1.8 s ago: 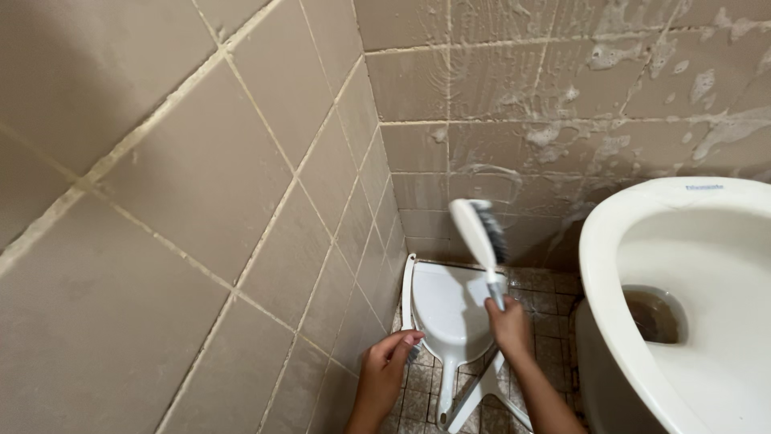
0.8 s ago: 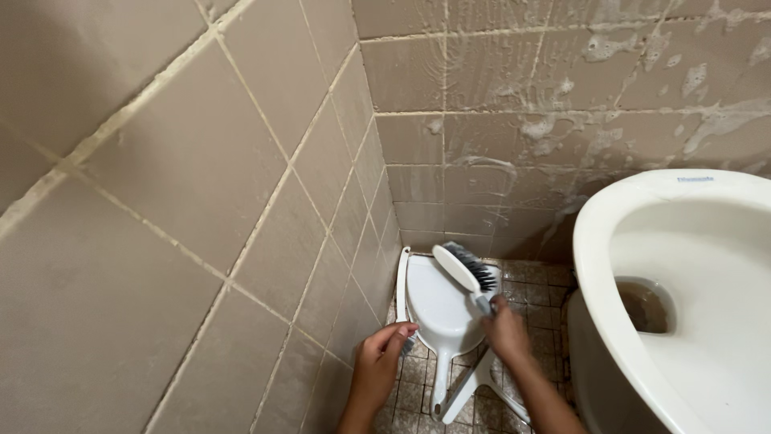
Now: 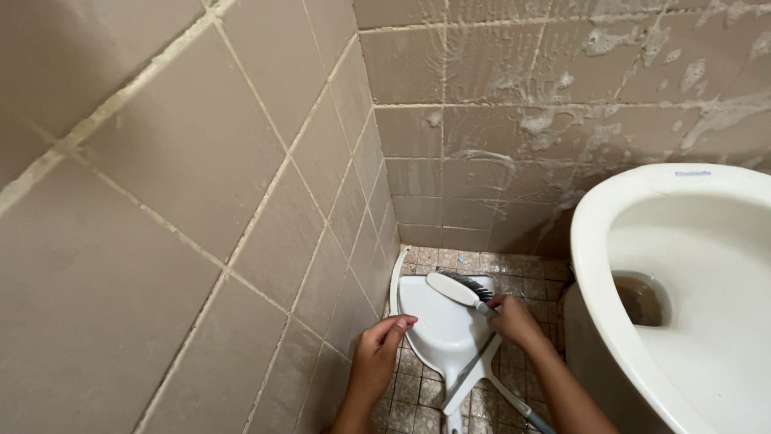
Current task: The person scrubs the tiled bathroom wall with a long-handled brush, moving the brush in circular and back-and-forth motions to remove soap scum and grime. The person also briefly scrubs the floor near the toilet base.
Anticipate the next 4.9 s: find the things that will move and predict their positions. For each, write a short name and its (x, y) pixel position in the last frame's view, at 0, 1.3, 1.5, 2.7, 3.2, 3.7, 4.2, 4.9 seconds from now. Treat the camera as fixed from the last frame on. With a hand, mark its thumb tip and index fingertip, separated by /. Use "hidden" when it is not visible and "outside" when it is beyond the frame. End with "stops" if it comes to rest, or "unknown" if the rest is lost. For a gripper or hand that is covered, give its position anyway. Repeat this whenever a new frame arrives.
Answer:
white scrub brush with dark bristles and grey grip: (470, 299) (446, 287) (410, 304) outside outside outside outside (472, 281)
left hand: (401, 322)/(412, 322) (397, 321)/(409, 319) (393, 322)/(405, 320) outside (708, 331)/(698, 283) (738, 318)/(712, 270) (744, 305)/(704, 252) (420, 266)/(397, 223)
right hand: (493, 323)/(490, 307) (469, 316)/(457, 303) (436, 341)/(431, 326) outside outside outside outside (472, 306)/(454, 314)

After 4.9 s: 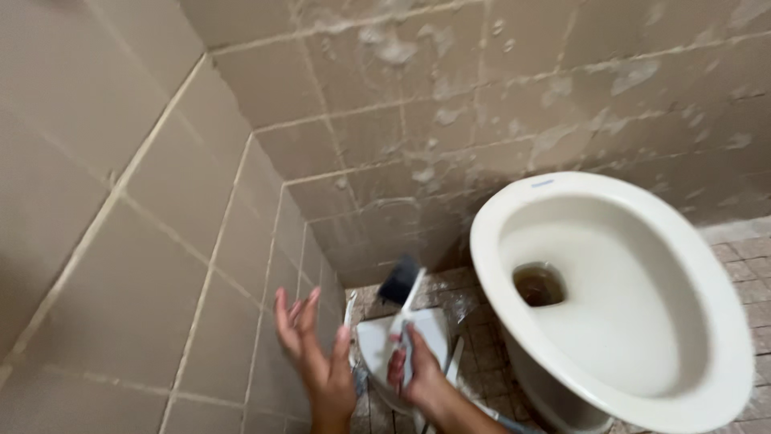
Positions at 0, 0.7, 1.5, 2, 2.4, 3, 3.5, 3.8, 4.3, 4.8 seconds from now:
white scrub brush with dark bristles and grey grip: (406, 304) (474, 266) (458, 272) (386, 290) (464, 269) (404, 284) (443, 274) (399, 288) (467, 267) (468, 269)
left hand: (342, 325)/(315, 291) (343, 334)/(340, 314) (346, 330)/(347, 313) (347, 329)/(348, 312) (349, 331)/(351, 314) stops
right hand: (411, 326)/(397, 338) (466, 269)/(456, 277) (457, 280)/(446, 291) (385, 305)/(381, 320) (450, 292)/(444, 302) (397, 300)/(394, 306) (415, 295)/(410, 304) (394, 304)/(389, 314) (449, 285)/(443, 291) (454, 294)/(449, 302)

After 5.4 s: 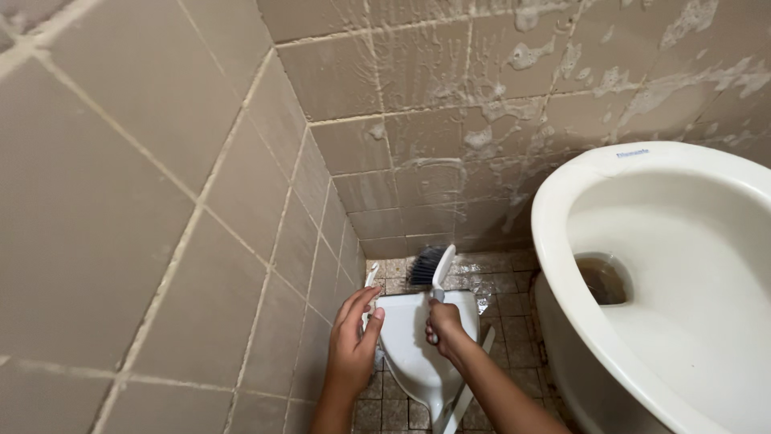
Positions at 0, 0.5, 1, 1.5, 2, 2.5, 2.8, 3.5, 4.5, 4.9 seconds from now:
white scrub brush with dark bristles and grey grip: (437, 276) (489, 268) (412, 267) (430, 267) (492, 266) (415, 272) (508, 270) (457, 271) (495, 259) (433, 257)
right hand: (433, 301)/(430, 312) (480, 282)/(479, 289) (419, 283)/(424, 293) (420, 272)/(422, 279) (476, 276)/(470, 281) (406, 285)/(402, 291) (485, 279)/(480, 287) (456, 286)/(450, 299) (489, 265)/(485, 267) (425, 275)/(424, 285)

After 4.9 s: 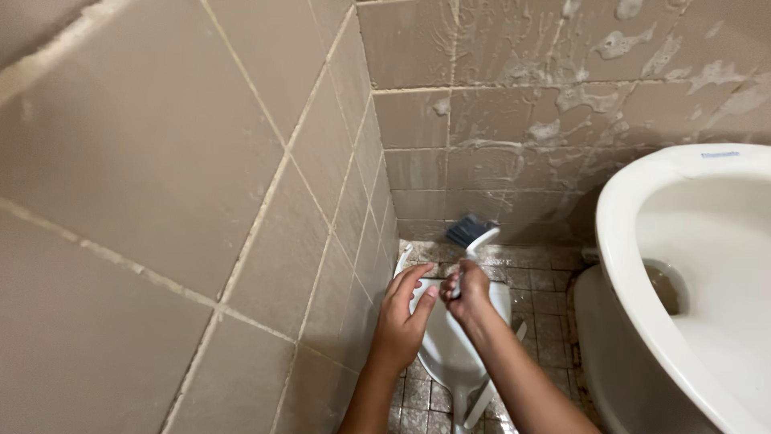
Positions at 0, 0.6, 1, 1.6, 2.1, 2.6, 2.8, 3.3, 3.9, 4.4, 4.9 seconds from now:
white scrub brush with dark bristles and grey grip: (472, 244) (509, 234) (508, 235) (545, 226) (499, 234) (501, 230) (500, 237) (511, 192) (490, 211) (489, 234) (486, 232)
right hand: (461, 261)/(460, 270) (495, 249)/(493, 255) (495, 252)/(493, 261) (526, 247)/(522, 257) (484, 262)/(482, 272) (477, 266)/(475, 279) (476, 280)/(473, 289) (529, 251)/(537, 248) (520, 263)/(527, 260) (524, 255)/(517, 283) (518, 264)/(510, 283)

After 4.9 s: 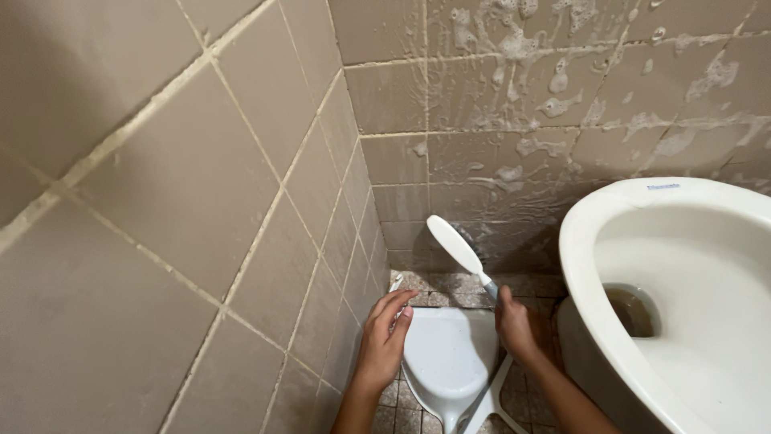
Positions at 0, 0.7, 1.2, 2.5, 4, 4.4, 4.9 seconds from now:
white scrub brush with dark bristles and grey grip: (471, 262) (469, 272) (481, 282) (492, 283) (480, 283) (454, 282) (431, 302)
right hand: (501, 291)/(497, 311) (501, 303)/(498, 306) (507, 323)/(512, 316) (512, 330)/(525, 321) (496, 310)/(487, 294) (473, 303)/(464, 290) (459, 315)/(445, 303)

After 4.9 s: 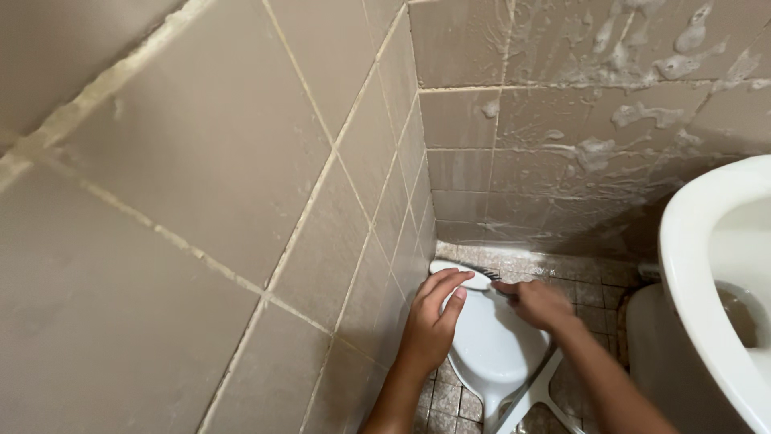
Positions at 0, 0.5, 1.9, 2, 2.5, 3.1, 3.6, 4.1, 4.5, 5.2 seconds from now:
white scrub brush with dark bristles and grey grip: (478, 281) (476, 258) (495, 200) (527, 163) outside outside outside outside hidden hidden
left hand: (461, 290)/(469, 274) (459, 290)/(467, 275) (455, 281)/(460, 261) (462, 284)/(466, 263) (747, 320)/(739, 285) outside outside outside (736, 315)/(719, 274) (326, 306)/(306, 244)
right hand: (510, 297)/(493, 282) (506, 280)/(489, 263) (518, 264)/(526, 230) (552, 242)/(565, 199) outside outside outside outside outside unknown

